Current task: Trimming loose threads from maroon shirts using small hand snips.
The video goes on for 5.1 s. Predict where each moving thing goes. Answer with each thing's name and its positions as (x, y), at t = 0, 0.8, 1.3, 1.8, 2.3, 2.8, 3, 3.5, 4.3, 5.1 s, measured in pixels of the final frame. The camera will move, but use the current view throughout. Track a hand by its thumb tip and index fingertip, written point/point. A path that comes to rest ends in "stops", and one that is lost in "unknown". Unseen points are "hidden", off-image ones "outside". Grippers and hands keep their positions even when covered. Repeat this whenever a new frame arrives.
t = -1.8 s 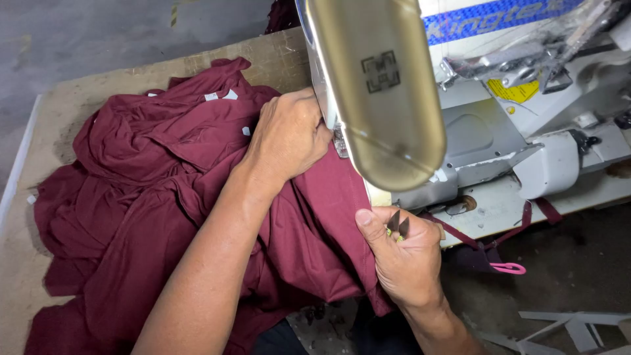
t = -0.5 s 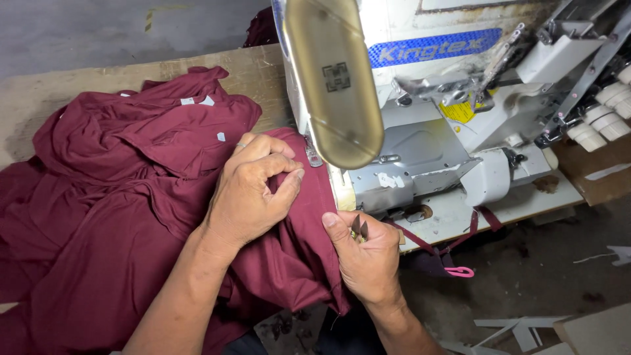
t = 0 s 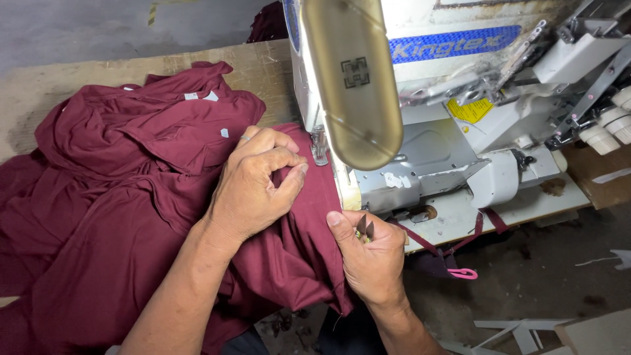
maroon shirt: (266, 258) (260, 251) (252, 237) (247, 250) (220, 281) (203, 297) (192, 301) (186, 319) (138, 280) (204, 256)
small yellow-handled thread snips: (365, 233) (376, 238) (383, 258) (367, 266) (381, 268) (386, 264) (410, 232) (404, 212) (393, 207) (366, 205)
left hand: (303, 164)/(303, 166) (300, 152)/(300, 152) (299, 134)/(291, 113) (264, 116)/(262, 123) (241, 147)/(227, 178) (233, 179)/(214, 203) (213, 198)/(219, 172) (230, 237)/(241, 227) (276, 226)/(282, 245) (316, 184)/(322, 208)
right hand: (334, 215)/(345, 243) (344, 220)/(342, 224) (346, 250)/(351, 237) (335, 255)/(336, 247) (351, 263)/(351, 255) (358, 256)/(354, 245) (379, 219)/(378, 213) (380, 196)/(376, 192) (374, 188)/(373, 184) (344, 194)/(353, 174)

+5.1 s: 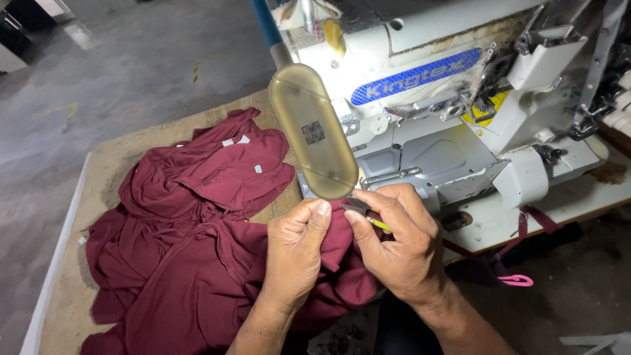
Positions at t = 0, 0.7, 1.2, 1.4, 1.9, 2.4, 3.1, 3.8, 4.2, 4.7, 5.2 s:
maroon shirt: (237, 276) (238, 279) (241, 278) (241, 278) (240, 278) (240, 278) (238, 279) (237, 278) (232, 279) (194, 300) (211, 298)
small yellow-handled thread snips: (373, 219) (371, 221) (374, 219) (374, 220) (377, 219) (375, 220) (376, 218) (377, 218) (386, 222) (382, 268) (342, 309)
left hand: (326, 205)/(336, 225) (329, 205)/(341, 223) (330, 205)/(337, 227) (330, 206)/(345, 217) (329, 205)/(336, 227) (331, 205)/(347, 204) (331, 205)/(344, 220) (332, 204)/(347, 214) (331, 202)/(341, 217) (292, 228)/(300, 220) (330, 264)/(313, 219)
right hand: (351, 211)/(357, 192) (350, 210)/(355, 196) (353, 208)/(356, 193) (353, 208)/(358, 194) (356, 212)/(360, 196) (355, 211)/(358, 195) (353, 212)/(357, 195) (354, 211)/(359, 195) (343, 234)/(364, 182) (355, 251)/(359, 257) (344, 289)/(332, 277)

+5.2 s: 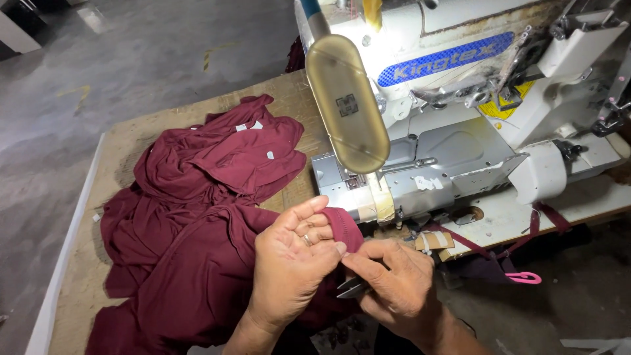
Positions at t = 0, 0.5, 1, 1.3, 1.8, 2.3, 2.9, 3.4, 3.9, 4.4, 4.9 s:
small yellow-handled thread snips: (355, 286) (368, 265) (443, 215) (405, 245) (377, 248) (370, 243) (370, 243) (370, 243) (373, 243) (371, 246) (368, 238)
left hand: (344, 243)/(328, 199) (346, 249)/(332, 200) (341, 251)/(331, 202) (341, 250)/(323, 198) (343, 250)/(326, 200) (343, 251)/(327, 198) (344, 251)/(330, 198) (343, 251)/(332, 198) (339, 254)/(328, 197) (340, 255)/(332, 199) (332, 246)/(331, 189)
right hand: (357, 268)/(347, 255) (363, 241)/(349, 232) (410, 193)/(414, 200) (367, 235)/(370, 228) (363, 251)/(363, 223) (359, 241)/(360, 224) (358, 243)/(359, 226) (352, 245)/(355, 227) (360, 245)/(361, 227) (355, 248)/(355, 233) (346, 239)/(350, 222)

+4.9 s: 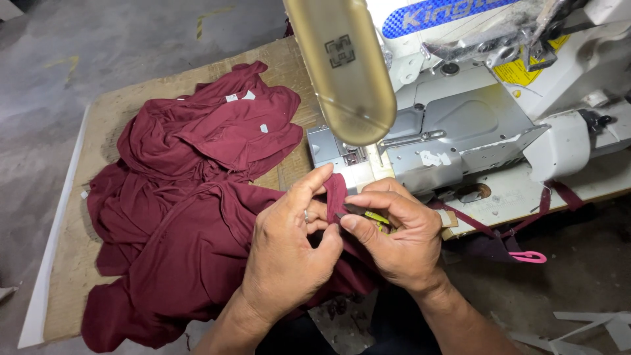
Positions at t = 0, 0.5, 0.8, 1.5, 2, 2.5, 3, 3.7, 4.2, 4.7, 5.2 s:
maroon shirt: (225, 248) (221, 246) (219, 247) (219, 248) (210, 254) (225, 242) (233, 236) (230, 225) (238, 221) stops
small yellow-handled thread snips: (370, 217) (372, 222) (367, 221) (414, 214) (391, 234) (410, 200) (402, 207) (405, 180) (405, 174) (409, 192) (412, 177)
left hand: (330, 226)/(329, 164) (339, 226)/(317, 161) (337, 229)/(319, 165) (330, 234)/(328, 178) (317, 211)/(321, 215) (320, 208)/(317, 210) (356, 225)/(358, 222) (334, 163)/(354, 146) (345, 162)/(362, 153) (350, 161)/(369, 159) (351, 162)/(367, 157)
right hand: (346, 218)/(350, 200) (354, 221)/(360, 202) (350, 218)/(354, 202) (383, 189)/(384, 206) (359, 224)/(351, 219) (389, 191)/(387, 213) (368, 198)/(362, 219) (374, 166)/(371, 148) (370, 152)/(374, 158) (379, 175)/(389, 189) (381, 162)/(386, 148)

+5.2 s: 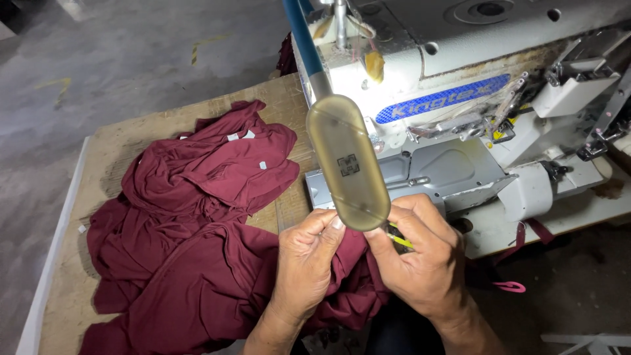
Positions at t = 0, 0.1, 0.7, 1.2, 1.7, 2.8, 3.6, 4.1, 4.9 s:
small yellow-handled thread snips: (397, 238) (393, 236) (391, 237) (396, 232) (421, 212) (395, 244) (402, 248) (397, 247) (391, 243)
left hand: (343, 220)/(357, 213) (344, 219)/(358, 213) (344, 221)/(358, 209) (347, 223)/(360, 221) (348, 225)/(361, 228) (348, 226)/(364, 224) (347, 226)/(359, 236) (348, 227)/(362, 229) (346, 226)/(361, 224)
right hand: (370, 223)/(374, 210) (368, 217)/(376, 219) (367, 215)/(376, 218) (364, 216)/(369, 217) (401, 207)/(401, 191) (369, 225)/(375, 218) (372, 233)/(382, 217) (368, 227)/(376, 213) (364, 226)/(371, 214)

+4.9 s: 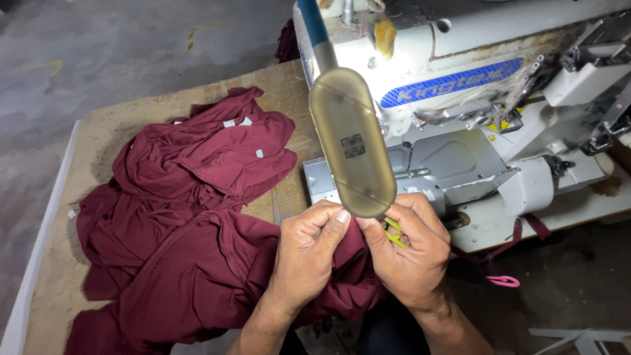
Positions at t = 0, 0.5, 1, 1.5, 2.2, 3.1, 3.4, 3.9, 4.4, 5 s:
maroon shirt: (241, 270) (241, 269) (245, 271) (246, 270) (244, 274) (246, 275) (247, 274) (245, 275) (233, 274) (217, 279)
small yellow-handled thread snips: (392, 232) (395, 225) (399, 234) (398, 233) (417, 215) (396, 232) (395, 230) (394, 234) (393, 239) (349, 298)
left hand: (346, 214)/(361, 212) (349, 217)/(353, 216) (345, 214)/(356, 207) (347, 216)/(356, 209) (346, 219)/(356, 216) (346, 219)/(357, 212) (347, 218)/(358, 210) (346, 219)/(353, 222) (333, 221)/(348, 221) (311, 224)/(317, 213)
right hand: (365, 214)/(373, 202) (372, 197)/(384, 224) (368, 215)/(376, 198) (370, 211)/(374, 200) (391, 203)/(393, 187) (368, 219)/(376, 204) (369, 213)/(375, 200) (446, 182)/(440, 169) (358, 244)/(373, 204) (352, 283)/(339, 268)

